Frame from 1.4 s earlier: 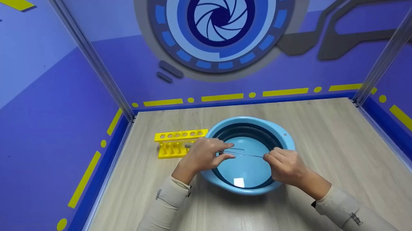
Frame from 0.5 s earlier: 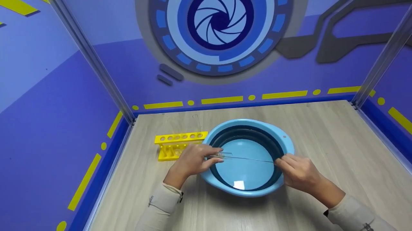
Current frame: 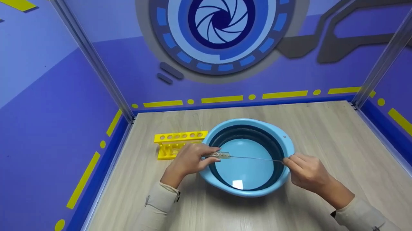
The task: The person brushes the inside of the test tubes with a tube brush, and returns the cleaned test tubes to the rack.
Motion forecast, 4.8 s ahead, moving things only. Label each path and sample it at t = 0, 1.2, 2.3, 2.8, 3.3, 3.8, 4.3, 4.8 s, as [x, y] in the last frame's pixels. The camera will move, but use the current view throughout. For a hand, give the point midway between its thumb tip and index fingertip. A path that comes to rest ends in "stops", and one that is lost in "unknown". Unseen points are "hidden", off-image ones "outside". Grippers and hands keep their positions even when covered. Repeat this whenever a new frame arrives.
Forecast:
wire tube brush: [246, 158] [252, 158] [259, 161] [252, 160] [249, 160] stops
clear glass test tube: [201, 153] [189, 155] [181, 152] [181, 144] [179, 136] [180, 133] stops
left hand: [223, 156] [211, 156] [202, 152] [199, 139] [191, 128] [189, 120] [194, 118] [194, 119]
right hand: [286, 164] [296, 161] [290, 158] [283, 160] stops

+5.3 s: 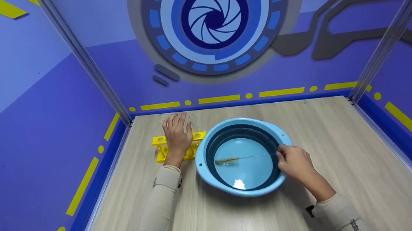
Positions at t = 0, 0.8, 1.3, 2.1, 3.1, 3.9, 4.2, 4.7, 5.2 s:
wire tube brush: [247, 157] [247, 157] [247, 157] [253, 153] [261, 140] [266, 133] [265, 133] [264, 136] [260, 140]
clear glass test tube: [196, 132] [196, 132] [196, 132] [193, 131] [187, 127] [190, 140] [195, 142] [191, 140] [193, 139]
left hand: [191, 119] [191, 119] [192, 118] [194, 118] [194, 116] [209, 132] [216, 137] [217, 135] [221, 141]
right hand: [279, 157] [279, 157] [279, 157] [283, 150] [297, 142] [305, 142] [307, 143] [307, 146] [302, 144]

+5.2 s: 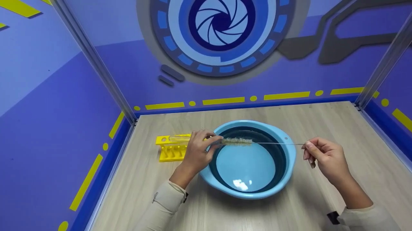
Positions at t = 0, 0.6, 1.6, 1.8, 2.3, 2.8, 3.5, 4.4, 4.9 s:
wire tube brush: [263, 143] [252, 146] [227, 149] [226, 150] [223, 151] [222, 154] [221, 151] [221, 148] [224, 153]
clear glass test tube: [196, 139] [203, 142] [215, 147] [216, 148] [214, 149] [211, 152] [212, 149] [210, 145] [212, 151]
left hand: [224, 142] [231, 145] [243, 152] [244, 153] [241, 154] [238, 158] [240, 153] [236, 152] [237, 159]
right hand: [306, 148] [292, 152] [264, 162] [260, 161] [256, 158] [256, 162] [257, 162] [257, 162] [260, 161]

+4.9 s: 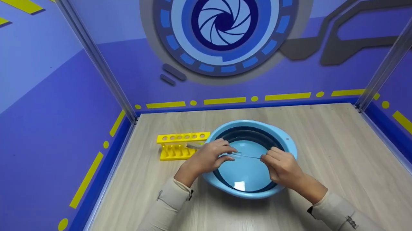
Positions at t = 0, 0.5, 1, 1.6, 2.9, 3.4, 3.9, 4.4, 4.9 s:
wire tube brush: [225, 153] [231, 155] [239, 155] [248, 154] [259, 154] [250, 157] [239, 157] [232, 158] [226, 156]
clear glass test tube: [214, 151] [209, 154] [204, 151] [198, 150] [194, 150] [201, 151] [207, 152] [212, 154] [215, 153]
left hand: [238, 158] [233, 160] [229, 157] [223, 154] [220, 153] [225, 155] [232, 158] [238, 158] [242, 158]
right hand: [262, 161] [270, 163] [279, 161] [289, 161] [301, 161] [289, 165] [278, 165] [269, 169] [260, 166]

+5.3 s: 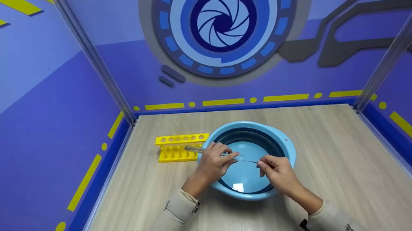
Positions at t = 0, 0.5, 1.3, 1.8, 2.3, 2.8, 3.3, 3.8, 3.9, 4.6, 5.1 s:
wire tube brush: [224, 156] [223, 155] [221, 154] [220, 158] [219, 155] [220, 160] [228, 161] [236, 162] [238, 160] [244, 155] [250, 155]
clear glass test tube: [214, 153] [213, 153] [211, 151] [210, 155] [210, 153] [209, 158] [202, 159] [197, 158] [196, 156] [192, 151] [190, 153]
left hand: [241, 159] [241, 161] [239, 157] [238, 161] [239, 157] [238, 164] [228, 163] [223, 162] [222, 160] [219, 155] [217, 157]
right hand: [258, 168] [257, 167] [256, 165] [256, 166] [256, 166] [258, 168] [267, 168] [275, 168] [276, 166] [282, 164] [289, 162]

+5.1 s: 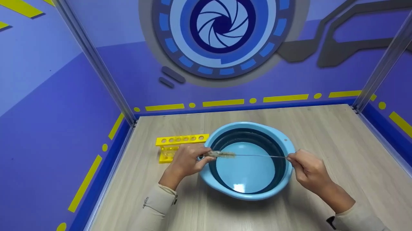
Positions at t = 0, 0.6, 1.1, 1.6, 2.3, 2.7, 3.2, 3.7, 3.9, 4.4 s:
wire tube brush: [250, 155] [253, 156] [253, 154] [252, 156] [244, 155] [233, 159] [224, 159] [221, 156] stops
clear glass test tube: [190, 153] [189, 153] [188, 152] [187, 152] [200, 153] [208, 155] stops
left hand: [217, 157] [217, 158] [214, 154] [213, 153] [226, 155] [235, 159] [239, 160] [239, 157] [239, 157] [238, 161]
right hand: [288, 162] [294, 162] [294, 161] [292, 163] [282, 164] [271, 167] [258, 166] stops

